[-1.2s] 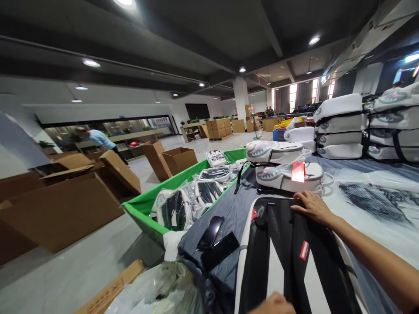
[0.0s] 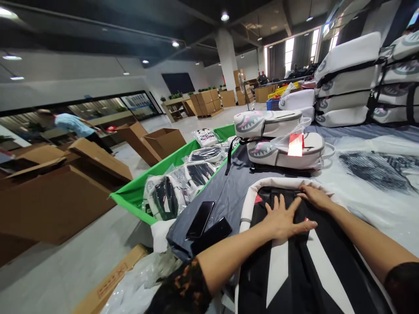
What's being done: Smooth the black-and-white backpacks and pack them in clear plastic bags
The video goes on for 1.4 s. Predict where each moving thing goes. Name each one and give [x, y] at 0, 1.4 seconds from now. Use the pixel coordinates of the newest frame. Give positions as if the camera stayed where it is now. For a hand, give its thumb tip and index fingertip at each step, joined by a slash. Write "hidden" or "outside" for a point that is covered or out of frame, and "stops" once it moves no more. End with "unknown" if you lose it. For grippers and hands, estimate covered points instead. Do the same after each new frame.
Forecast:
left hand: [304, 212]/[291, 192] [291, 232]/[292, 214]
right hand: [297, 190]/[298, 188] [290, 275]/[288, 276]

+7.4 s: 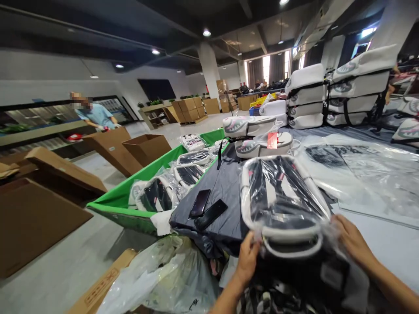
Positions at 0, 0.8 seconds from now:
black-and-white backpack: [283, 196] [276, 186]
clear plastic bag: [288, 214] [276, 203]
left hand: [255, 236]/[253, 235] [317, 252]/[311, 251]

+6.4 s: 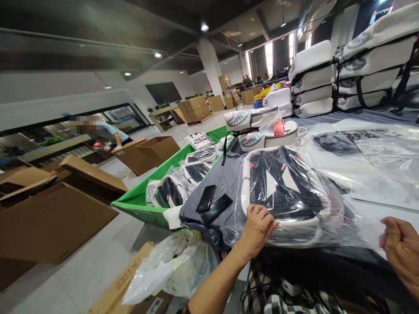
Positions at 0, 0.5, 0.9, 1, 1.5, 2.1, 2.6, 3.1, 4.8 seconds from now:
black-and-white backpack: [287, 190] [284, 188] [280, 189] [280, 189] [277, 188] [278, 185] [280, 188] [278, 189] [281, 189]
clear plastic bag: [289, 196] [286, 194] [281, 194] [281, 194] [278, 194] [280, 191] [283, 193] [279, 195] [283, 195]
piece of clear tape: hidden hidden hidden outside [411, 232] [295, 206] hidden hidden hidden
left hand: [277, 221]/[275, 224] [279, 213]/[272, 225] [280, 216]/[269, 224] [282, 216]/[269, 224] [279, 215]/[268, 223] [278, 215]/[272, 224] [279, 224]/[274, 222] [263, 217]/[258, 218] [266, 222]/[257, 219]
right hand: [381, 221]/[379, 220] [405, 213]/[411, 217] unknown

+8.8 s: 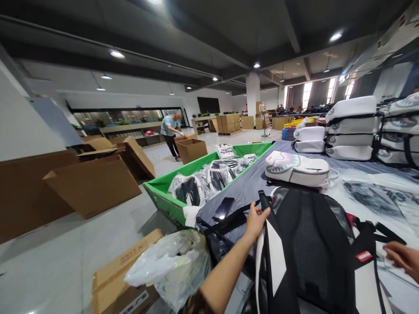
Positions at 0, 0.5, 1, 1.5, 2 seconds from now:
black-and-white backpack: [313, 253] [308, 241] [298, 225] [300, 235] [305, 245]
left hand: [267, 211]/[256, 203] [265, 191]/[262, 191] [252, 193]/[254, 196] [264, 177]/[259, 179] [295, 198]/[289, 194]
right hand: [376, 251]/[376, 259] [280, 208]/[275, 198] [260, 206]/[265, 214] [267, 187]/[264, 186] [324, 277]/[320, 283]

